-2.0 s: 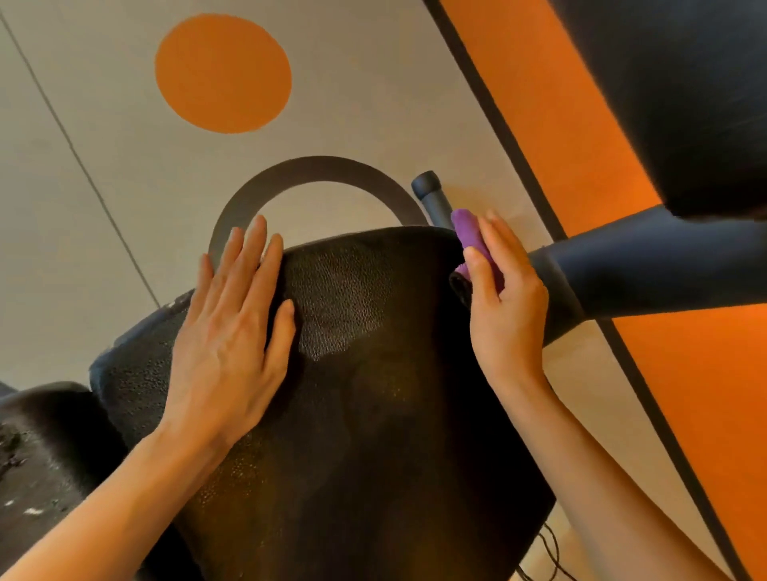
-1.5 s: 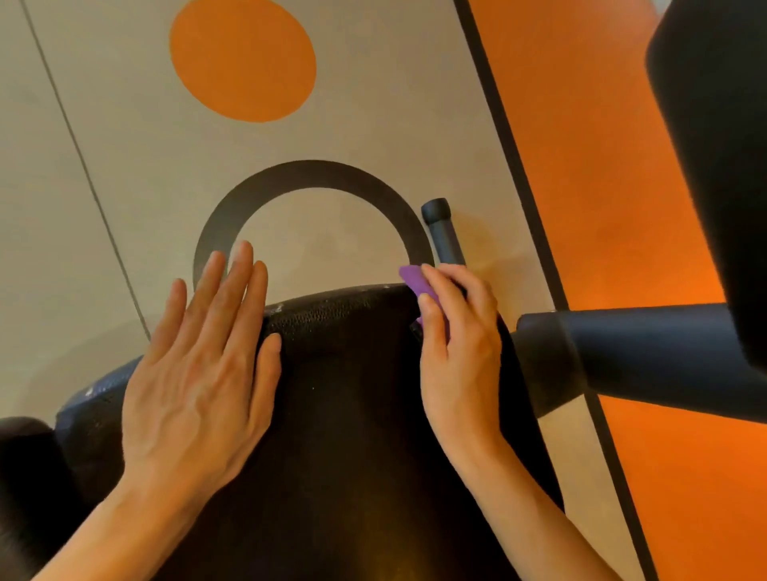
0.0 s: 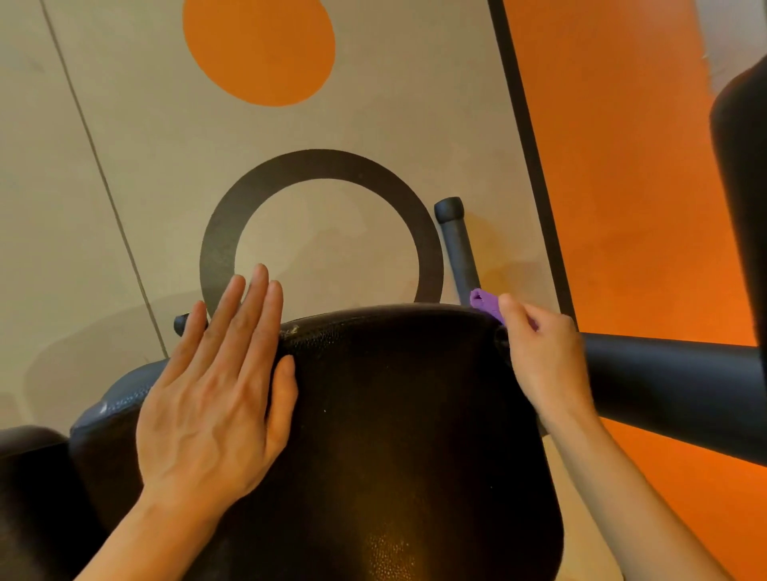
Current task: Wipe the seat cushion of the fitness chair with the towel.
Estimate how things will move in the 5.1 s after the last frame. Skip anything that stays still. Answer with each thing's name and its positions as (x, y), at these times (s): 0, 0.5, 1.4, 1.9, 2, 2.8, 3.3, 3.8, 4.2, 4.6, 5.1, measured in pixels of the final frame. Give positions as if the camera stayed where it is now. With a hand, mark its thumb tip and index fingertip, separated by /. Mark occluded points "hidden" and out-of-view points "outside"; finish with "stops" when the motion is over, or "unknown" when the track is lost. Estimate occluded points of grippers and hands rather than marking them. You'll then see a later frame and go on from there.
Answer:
purple towel: (491, 309) (426, 303) (344, 321) (178, 367) (247, 353) (174, 398) (203, 367) (115, 407) (70, 436) (89, 444) (95, 482)
left hand: (292, 348)/(269, 281) (288, 350)/(266, 275) (119, 382)/(108, 320) (117, 385)/(102, 320) (114, 383)/(100, 318) outside outside outside outside outside outside
right hand: (499, 290)/(484, 323) (435, 291)/(416, 291) (339, 308)/(318, 311) (155, 360)/(162, 356) (236, 342)/(233, 325) (200, 428)/(179, 374) (174, 351)/(178, 342) (97, 421)/(100, 378) (54, 478)/(54, 434) (93, 525)/(107, 493) (94, 563)/(124, 516)

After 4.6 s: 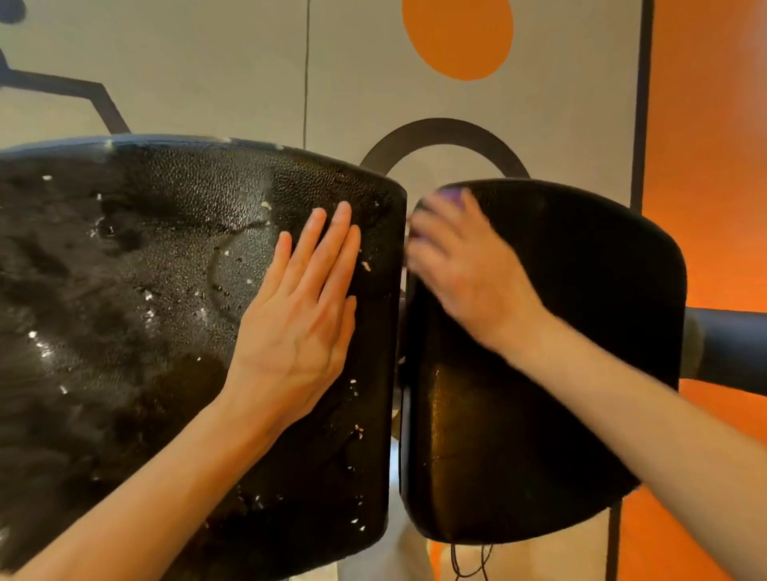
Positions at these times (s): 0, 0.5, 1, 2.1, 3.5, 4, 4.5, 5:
purple towel: (445, 204) (438, 231) (441, 269) (397, 265) (364, 400) (379, 364) (385, 382) (269, 526)
left hand: (351, 290)/(350, 215) (342, 317)/(338, 241) (343, 313)/(338, 242) (311, 299)/(314, 219) (301, 297)/(304, 223) (299, 297)/(302, 223) (301, 297)/(304, 221) (249, 430)/(286, 358)
right hand: (422, 261)/(418, 252) (416, 286)/(416, 276) (418, 327)/(414, 314) (396, 266)/(422, 237) (330, 422)/(385, 389) (353, 384)/(404, 363) (375, 405)/(410, 381) (208, 544)/(265, 503)

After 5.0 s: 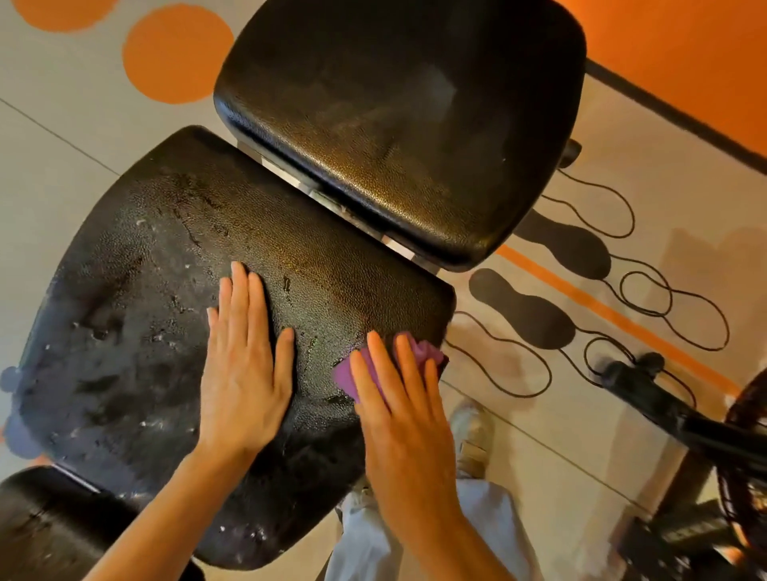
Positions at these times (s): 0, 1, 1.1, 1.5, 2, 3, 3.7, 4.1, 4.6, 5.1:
purple towel: (382, 365) (364, 297) (339, 365) (311, 367) (266, 279) (219, 322) (116, 247) (60, 291) (99, 241) (149, 163)
left hand: (289, 327)/(254, 272) (285, 324)/(251, 273) (281, 326)/(254, 273) (170, 408)/(136, 363) (168, 408)/(136, 365) (177, 410)/(142, 364) (169, 404)/(143, 362) (165, 405)/(142, 361) (175, 407)/(139, 361) (174, 406)/(141, 361)
right hand: (364, 413)/(358, 355) (345, 329)/(360, 281) (321, 413)/(322, 354) (317, 409)/(283, 362) (248, 305)/(250, 259) (211, 351)/(210, 311) (114, 276)/(90, 236) (73, 321)/(30, 298) (95, 260)/(65, 227) (126, 171)/(123, 132)

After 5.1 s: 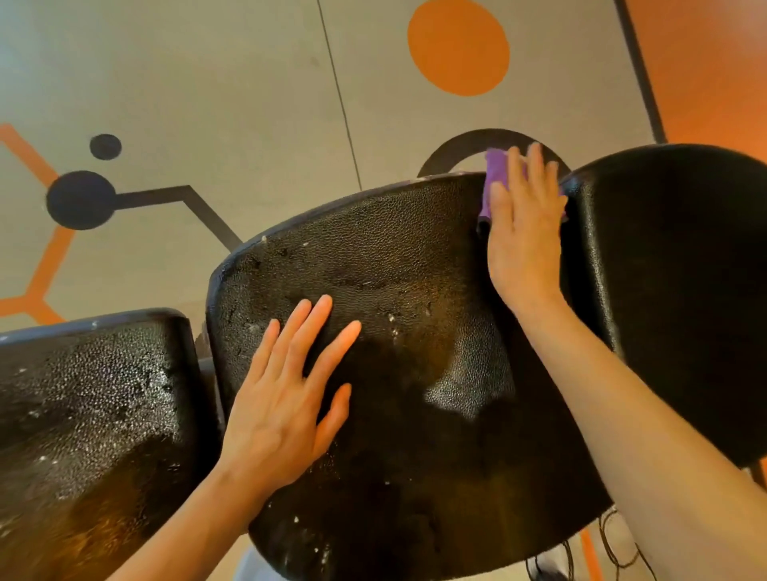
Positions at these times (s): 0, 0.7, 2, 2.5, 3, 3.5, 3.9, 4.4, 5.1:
purple towel: (506, 186) (472, 391) (402, 397) (363, 371) (357, 249) (226, 276) (262, 389) (261, 369) (284, 472)
left hand: (345, 379)/(350, 317) (347, 381)/(351, 316) (244, 406)/(239, 340) (243, 407)/(239, 340) (164, 409)/(144, 341) (168, 410)/(150, 339) (167, 409)/(149, 341) (165, 409)/(146, 342) (181, 426)/(166, 354)
right hand: (494, 180)/(509, 145) (450, 421)/(441, 367) (385, 423)/(380, 370) (346, 404)/(337, 350) (329, 262)/(352, 211) (209, 311)/(191, 269) (248, 423)/(229, 373) (235, 396)/(225, 344) (263, 512)/(259, 451)

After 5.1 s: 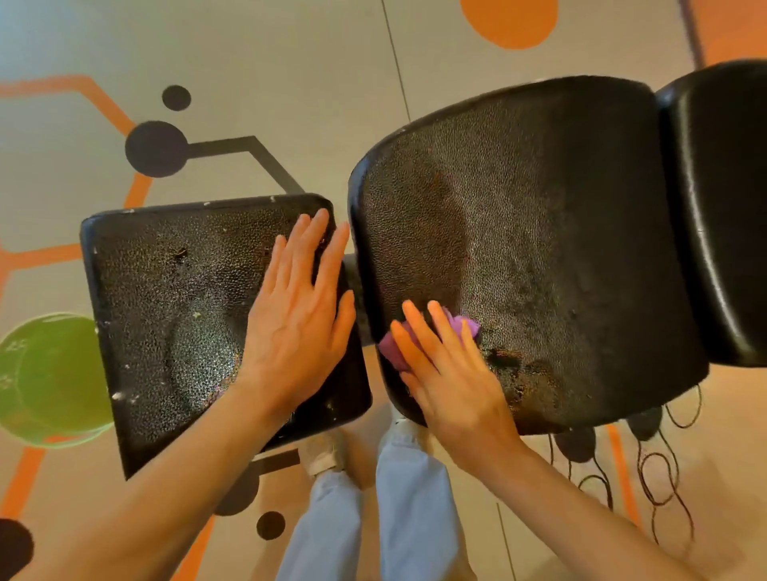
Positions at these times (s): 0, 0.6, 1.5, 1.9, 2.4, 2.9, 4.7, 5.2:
purple towel: (421, 338) (491, 221) (411, 334) (458, 371) (492, 387) (588, 333) (538, 437) (550, 440)
left hand: (342, 288)/(334, 223) (386, 326)/(363, 262) (371, 321)/(360, 263) (405, 368)/(399, 308) (402, 369)/(395, 312) (408, 373)/(396, 311) (432, 395)/(475, 390) (483, 401)/(524, 384)
right hand: (404, 369)/(397, 321) (469, 234)/(479, 192) (385, 354)/(389, 308) (437, 389)/(446, 339) (482, 410)/(478, 365) (565, 349)/(580, 310) (527, 438)/(558, 450) (541, 434)/(579, 446)

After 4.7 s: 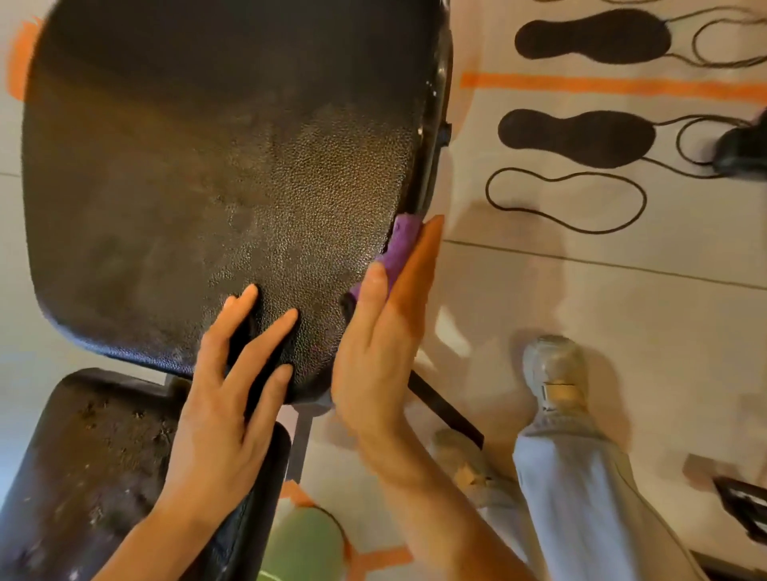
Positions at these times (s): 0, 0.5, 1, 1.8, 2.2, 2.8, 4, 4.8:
purple towel: (393, 255) (386, 246) (395, 197) (411, 81) (435, 49) outside outside outside
left hand: (285, 365)/(296, 313) (300, 313)/(303, 251) (370, 173)/(366, 114) (359, 166)/(364, 112) (362, 144)/(364, 89) (347, 58)/(342, 17) (339, 56)/(329, 22) (104, 151)/(77, 125)
right hand: (375, 274)/(435, 230) (365, 258)/(425, 205) (388, 201)/(417, 150) (420, 75)/(436, 26) (441, 31)/(417, 35) outside outside outside

